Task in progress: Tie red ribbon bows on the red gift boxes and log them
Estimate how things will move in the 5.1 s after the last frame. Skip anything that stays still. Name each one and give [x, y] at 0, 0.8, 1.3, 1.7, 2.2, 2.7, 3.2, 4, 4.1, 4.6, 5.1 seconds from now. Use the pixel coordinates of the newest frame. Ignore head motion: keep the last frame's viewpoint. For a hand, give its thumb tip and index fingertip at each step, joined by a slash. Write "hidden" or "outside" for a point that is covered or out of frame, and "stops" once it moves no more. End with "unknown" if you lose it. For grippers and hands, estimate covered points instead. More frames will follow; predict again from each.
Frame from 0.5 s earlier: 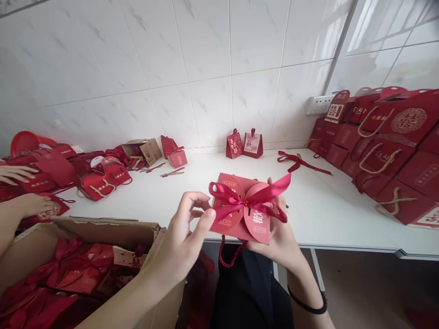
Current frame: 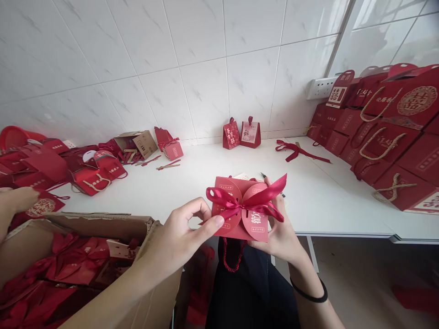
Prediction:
red gift box with ribbon bow and square label: [241, 209] [231, 216] [232, 217] [233, 217] [233, 217] [234, 218] [233, 219] [231, 216] [231, 217] stops
left hand: [219, 214]/[205, 226] [221, 214]/[212, 223] [220, 221]/[208, 225] [214, 225]/[198, 227] [218, 213]/[213, 217] [217, 206]/[214, 204] [218, 205]/[216, 208] [216, 199]/[215, 200] [214, 199]/[214, 197] [212, 202]/[212, 192] [217, 199]/[216, 202]
right hand: [244, 232]/[262, 181] [243, 184]/[243, 194] [240, 184]/[250, 197] [244, 182]/[247, 191] [248, 198]/[247, 201] [249, 199]/[245, 199] [246, 201]/[244, 203] [244, 197]/[247, 200] [245, 196]/[247, 199] [248, 195]/[247, 195] [240, 195]/[237, 195]

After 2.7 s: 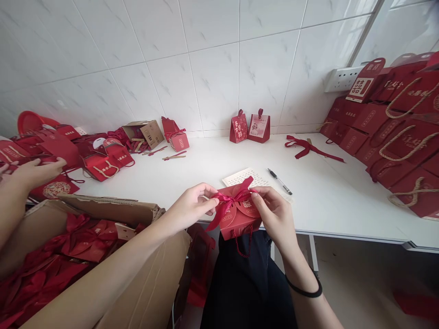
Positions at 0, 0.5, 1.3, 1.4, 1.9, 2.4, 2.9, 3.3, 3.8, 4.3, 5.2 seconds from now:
left hand: [221, 199]/[218, 197] [222, 198]/[221, 200] [221, 192]/[220, 193] [219, 191]/[219, 190] [217, 194]/[217, 184] [222, 191]/[221, 195] [221, 198]/[222, 198] [219, 197]/[219, 199] [221, 198]/[214, 192] [222, 196]/[215, 212] [225, 198]/[221, 204]
right hand: [254, 193]/[250, 194] [251, 195]/[249, 197] [249, 191]/[253, 195] [250, 191]/[253, 193] [253, 190]/[252, 189] [246, 189]/[242, 189] [248, 187]/[247, 187] [251, 191]/[249, 189] [248, 191]/[247, 190] [249, 191]/[247, 191] [254, 191]/[263, 209]

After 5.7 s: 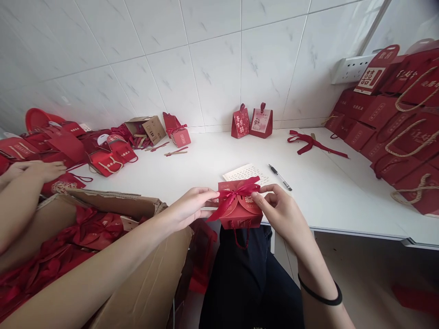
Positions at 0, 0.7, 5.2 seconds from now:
black and clear pen: [280, 177] [280, 177] [293, 152]
right hand: [253, 192]/[257, 196] [253, 187]/[266, 202] [281, 162]/[285, 163]

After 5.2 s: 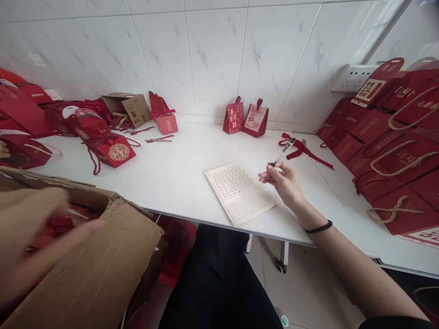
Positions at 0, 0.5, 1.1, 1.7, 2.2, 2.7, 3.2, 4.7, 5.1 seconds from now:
red gift box with ribbon bow and round gold emblem: [113, 150] [113, 150] [113, 150] [116, 153] [184, 142] [226, 170] [226, 172] [234, 167] [234, 167]
black and clear pen: [281, 157] [264, 184] [246, 193] [248, 191] [248, 180] [253, 168] [251, 165] [267, 163] [265, 163]
right hand: [267, 166]/[271, 168] [256, 169]/[259, 166] [239, 185]/[240, 186] [238, 184]/[240, 183] [237, 167]/[240, 170] [238, 158]/[243, 158] [238, 156]/[248, 165] [256, 145]/[258, 156] [255, 146]/[257, 157]

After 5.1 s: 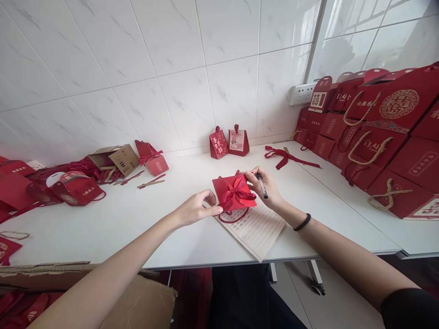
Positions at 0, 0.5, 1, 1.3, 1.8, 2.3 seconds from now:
black and clear pen: [261, 184] [257, 187] [255, 190] [256, 193] [257, 193] [262, 190]
left hand: [224, 209]/[218, 206] [225, 197]/[223, 199] [217, 190]/[212, 200] [217, 192]/[211, 191] [217, 193]/[210, 203] [215, 199]/[205, 206]
right hand: [248, 171]/[253, 179] [239, 179]/[248, 180] [238, 189]/[243, 183] [238, 190]/[245, 187] [239, 192]/[250, 191] [243, 191]/[251, 190]

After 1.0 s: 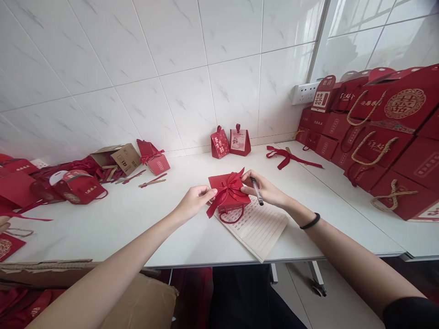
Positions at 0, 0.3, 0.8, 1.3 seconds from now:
left hand: [219, 190]/[213, 199] [218, 192]/[212, 191] [218, 193]/[211, 203] [216, 199]/[206, 206]
right hand: [240, 189]/[244, 183] [239, 190]/[246, 187] [241, 192]/[252, 191] [245, 191]/[253, 191]

